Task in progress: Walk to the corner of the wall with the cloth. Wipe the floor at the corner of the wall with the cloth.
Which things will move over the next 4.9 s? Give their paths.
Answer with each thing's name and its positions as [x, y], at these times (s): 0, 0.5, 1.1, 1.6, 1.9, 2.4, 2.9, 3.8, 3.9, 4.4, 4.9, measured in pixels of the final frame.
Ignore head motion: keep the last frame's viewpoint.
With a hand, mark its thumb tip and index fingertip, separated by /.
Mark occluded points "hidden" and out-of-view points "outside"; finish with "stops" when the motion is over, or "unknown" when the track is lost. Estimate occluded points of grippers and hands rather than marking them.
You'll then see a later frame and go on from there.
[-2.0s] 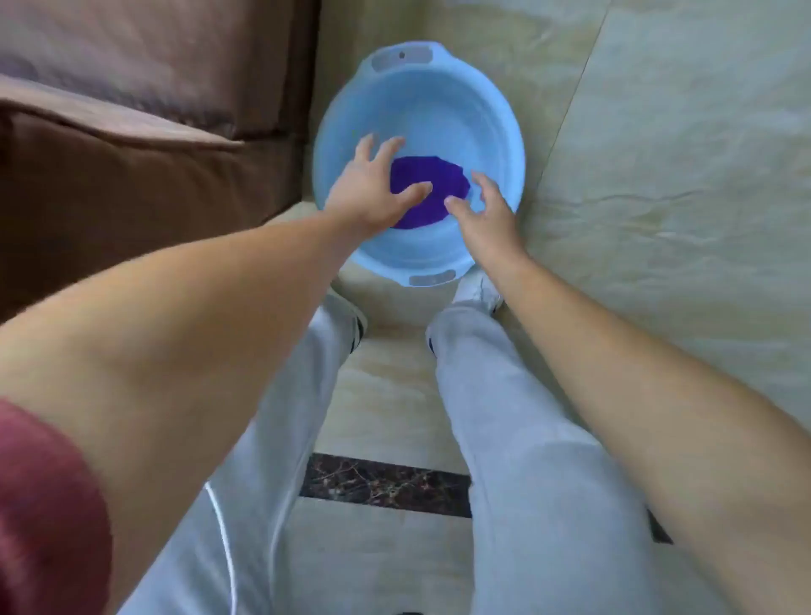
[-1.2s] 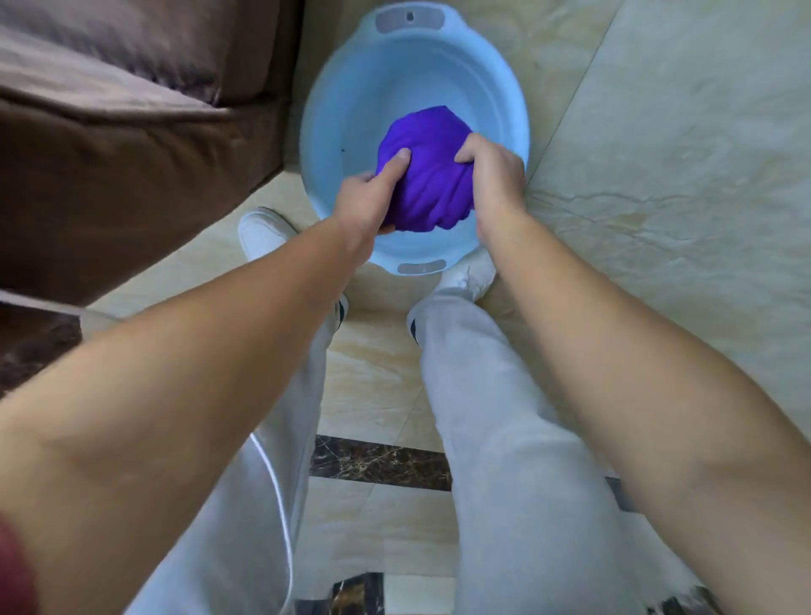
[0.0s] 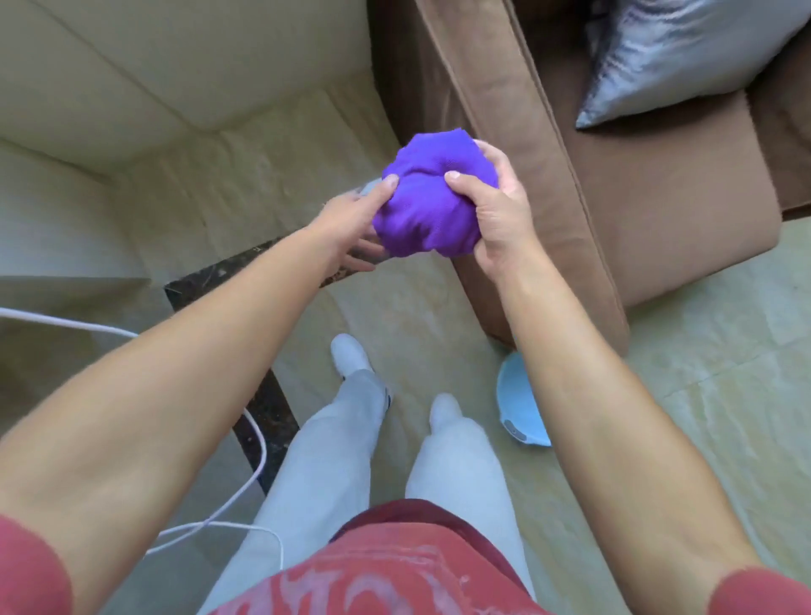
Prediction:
purple cloth: [431, 194] [300, 55] [328, 104] [324, 104] [342, 84] [262, 127] [172, 164] [140, 232] [146, 233] [146, 249] [148, 292]
left hand: [400, 177]/[395, 208] [270, 19]/[256, 44] [312, 95]/[315, 106] [285, 162]/[276, 144] [269, 186]/[257, 170] [245, 199]/[231, 184] [214, 255]/[191, 252] [186, 292]/[145, 296] [193, 299]/[154, 303] [194, 307]/[165, 317] [185, 326]/[159, 325]
right hand: [445, 184]/[459, 155] [310, 37]/[317, 28] [333, 101]/[335, 86] [318, 131]/[318, 116] [337, 108]/[343, 91] [258, 156]/[255, 132] [175, 191]/[168, 174] [151, 262]/[144, 246] [159, 259]/[145, 244] [156, 279]/[145, 263] [165, 317]/[153, 298]

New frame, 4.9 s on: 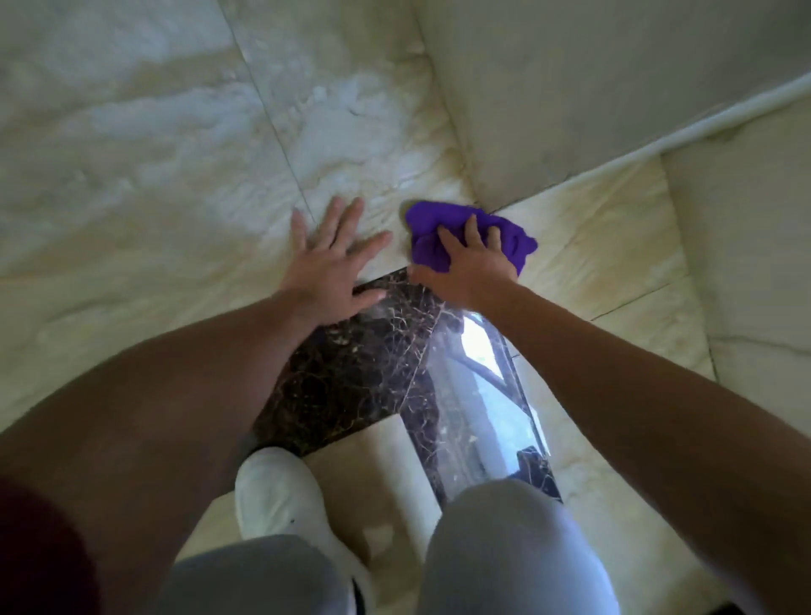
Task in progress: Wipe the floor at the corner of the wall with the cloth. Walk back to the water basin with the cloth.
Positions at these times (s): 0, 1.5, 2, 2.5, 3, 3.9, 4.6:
purple cloth: [466, 236] outside outside outside outside outside hidden
left hand: [385, 295]/[386, 234] outside outside outside outside outside unknown
right hand: [412, 270]/[443, 228] [326, 7]/outside outside outside outside outside unknown

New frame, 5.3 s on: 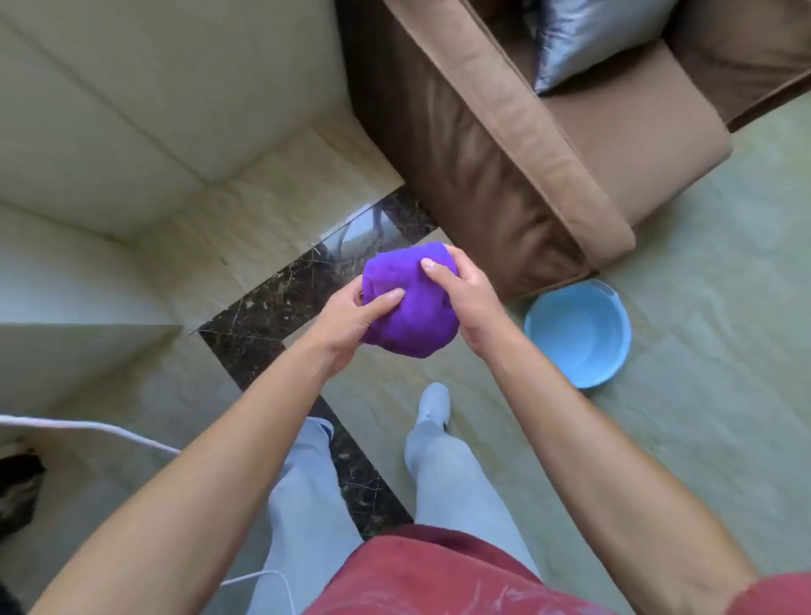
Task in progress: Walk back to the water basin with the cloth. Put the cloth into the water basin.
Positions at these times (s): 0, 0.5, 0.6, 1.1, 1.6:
purple cloth: [409, 299] [642, 340] [662, 339] [632, 330] [561, 340]
left hand: [400, 292]/[399, 276] [644, 332]/[638, 326] [664, 329]/[661, 326] [627, 312]/[630, 309] [560, 324]/[557, 326]
right hand: [421, 267]/[422, 256] [679, 326]/[648, 326] [687, 339]/[683, 333] [642, 338]/[644, 337] [575, 346]/[575, 346]

